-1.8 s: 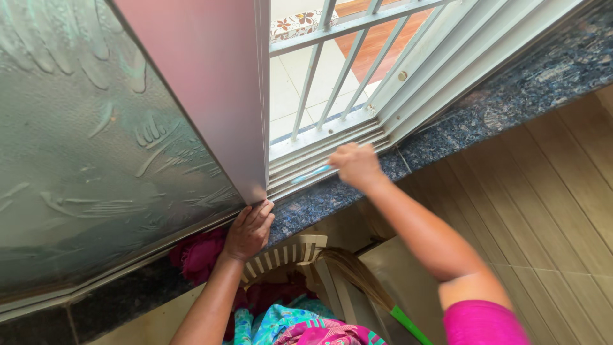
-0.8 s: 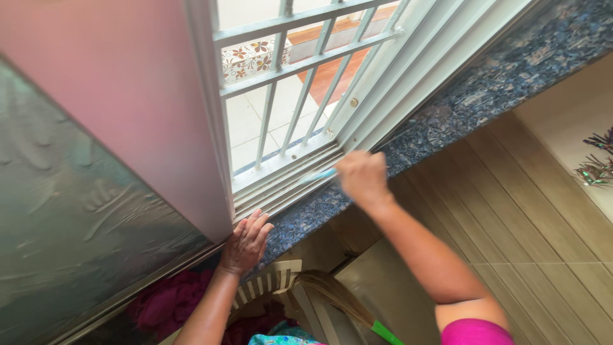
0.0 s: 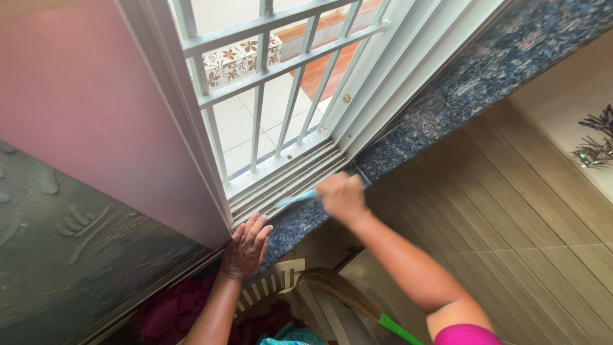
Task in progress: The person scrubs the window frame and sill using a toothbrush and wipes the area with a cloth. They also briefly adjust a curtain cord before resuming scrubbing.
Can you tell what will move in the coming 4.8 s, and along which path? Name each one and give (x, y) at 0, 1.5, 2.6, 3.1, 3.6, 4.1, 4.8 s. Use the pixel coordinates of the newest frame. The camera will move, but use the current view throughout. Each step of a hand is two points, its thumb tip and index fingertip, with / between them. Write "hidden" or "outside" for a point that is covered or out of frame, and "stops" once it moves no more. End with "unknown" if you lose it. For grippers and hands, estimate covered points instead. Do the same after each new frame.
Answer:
blue and white toothbrush: (305, 196) (279, 183) (274, 187) (341, 148) (281, 191) (299, 189) (341, 158)
left hand: (265, 238)/(269, 225) (263, 242)/(261, 246) (265, 237)/(263, 240) stops
right hand: (324, 188)/(322, 192) (289, 173)/(286, 175) (293, 171)/(289, 175) (345, 143)/(345, 145) (304, 181)/(296, 181) (321, 185)/(316, 188) (354, 154)/(352, 155)

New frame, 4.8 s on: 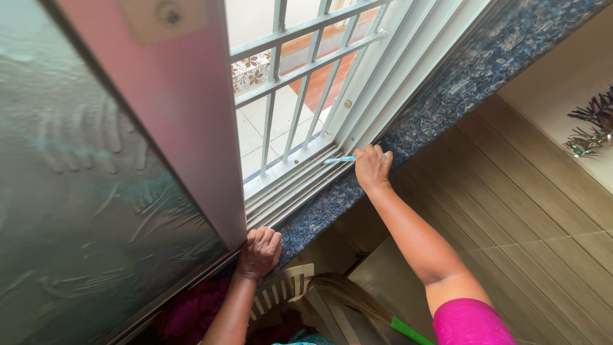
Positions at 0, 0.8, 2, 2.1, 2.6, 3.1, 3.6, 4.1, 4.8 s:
blue and white toothbrush: (349, 159) (338, 169) (252, 195) (264, 191) (261, 194) (285, 178) (317, 162) (327, 156) (292, 163)
right hand: (361, 155)/(359, 156) (350, 179)/(346, 174) (264, 185)/(265, 188) (274, 184)/(275, 186) (276, 186)/(273, 188) (296, 171)/(296, 176) (324, 154)/(322, 159) (329, 153)/(326, 157) (308, 150)/(304, 155)

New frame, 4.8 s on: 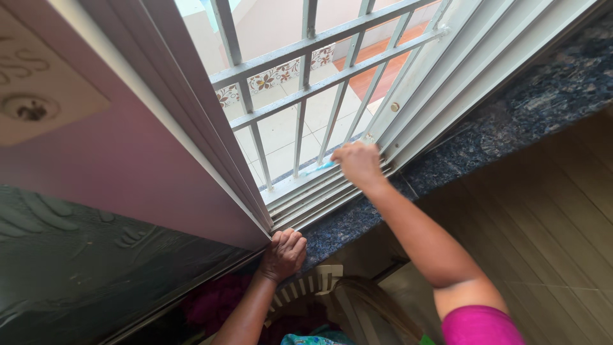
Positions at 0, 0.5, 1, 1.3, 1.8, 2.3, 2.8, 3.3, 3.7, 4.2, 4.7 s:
blue and white toothbrush: (330, 164) (350, 162) (334, 222) (331, 211) (340, 202) (338, 205) (353, 197) (341, 202) (352, 193) (378, 177) (369, 185)
left hand: (304, 243)/(303, 242) (304, 242)/(302, 240) (334, 240)/(334, 231) (322, 225)/(324, 214) (322, 216)/(333, 203) (324, 219)/(331, 207) (341, 204)/(346, 197) (326, 216)/(335, 202) (338, 200)/(346, 192) (369, 188)/(374, 175) (357, 195)/(363, 183)
right hand: (348, 152)/(344, 157) (368, 168)/(361, 161) (336, 249)/(347, 239) (371, 222)/(380, 220) (375, 200)/(380, 195) (377, 202)/(382, 197) (375, 201)/(380, 197) stops

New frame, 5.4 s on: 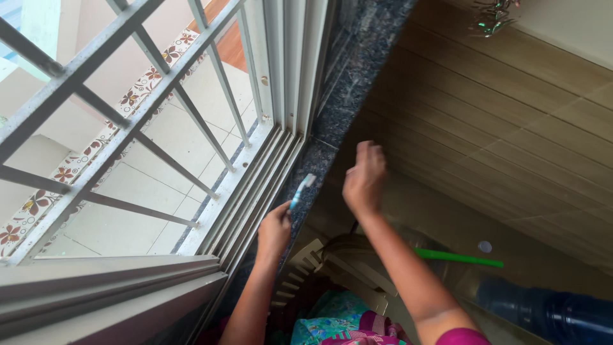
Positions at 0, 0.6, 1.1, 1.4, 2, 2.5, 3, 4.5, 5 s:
blue and white toothbrush: (295, 199) (276, 188) (341, 168) (341, 170) (339, 171) (335, 175) (356, 180) (310, 150) (282, 150)
left hand: (292, 211)/(296, 200) (272, 206)/(268, 194) (292, 159)/(299, 147) (302, 131)/(305, 129) (303, 133)/(305, 136) (303, 134)/(306, 136) (317, 139)/(315, 133) (301, 178)/(301, 169) (282, 159)/(282, 160)
right hand: (344, 175)/(347, 156) (311, 172)/(310, 163) (344, 158)/(337, 162) (342, 161)/(337, 168) (333, 165)/(330, 171) (330, 168)/(326, 173) (352, 170)/(349, 175) (322, 166)/(315, 148) (298, 174)/(303, 158)

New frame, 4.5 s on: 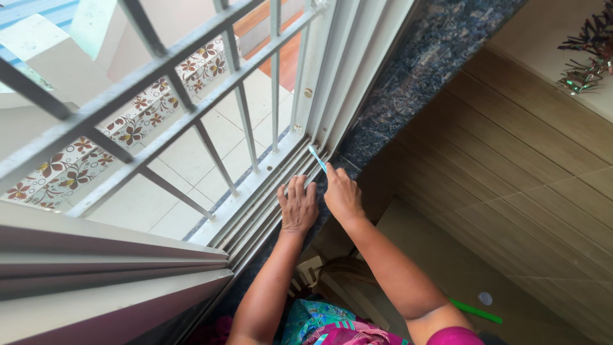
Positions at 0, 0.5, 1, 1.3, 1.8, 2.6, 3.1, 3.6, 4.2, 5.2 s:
blue and white toothbrush: (324, 167) (296, 162) (290, 153) (296, 150) (292, 149) (297, 147) (297, 151) (289, 158) (337, 210) (290, 148)
left hand: (309, 192)/(311, 184) (295, 170)/(295, 171) (290, 155)/(289, 155) (293, 152)/(292, 155) (287, 152)/(290, 151) (294, 149)/(294, 151) (295, 151)/(296, 153) (284, 163)/(288, 159) (332, 213)/(334, 209) (288, 156)/(287, 149)
right hand: (332, 185)/(329, 166) (308, 188)/(316, 173) (318, 182)/(316, 174) (319, 183)/(315, 177) (319, 182)/(315, 180) (319, 184)/(315, 182) (320, 183)/(315, 182) (319, 179)/(318, 175) (356, 200)/(354, 194) (315, 178)/(311, 177)

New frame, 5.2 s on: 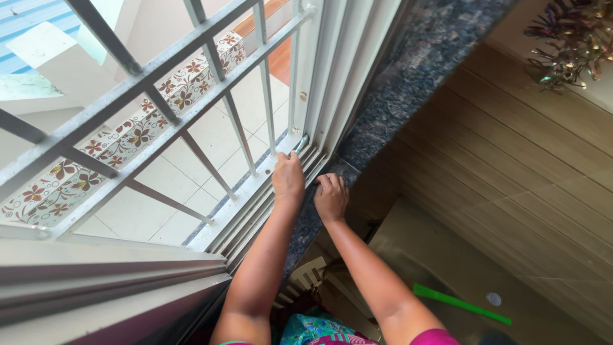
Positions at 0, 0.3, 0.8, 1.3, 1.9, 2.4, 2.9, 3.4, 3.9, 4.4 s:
blue and white toothbrush: (295, 153) (301, 151) (295, 154) (305, 175) (322, 207) (283, 162) (297, 156) (293, 148) (289, 161) (291, 162)
left hand: (294, 162)/(292, 154) (300, 158)/(300, 158) (294, 157)/(297, 159) (286, 157)/(288, 153) (310, 216)/(316, 207) (288, 164)/(286, 165) (300, 158)/(300, 159) (286, 159)/(289, 157) (298, 152)/(296, 155) (296, 161)/(293, 163)
right hand: (321, 183)/(317, 182) (322, 185)/(319, 184) (322, 184)/(318, 184) (323, 184)/(319, 183) (368, 196)/(365, 187) (311, 186)/(313, 174) stops

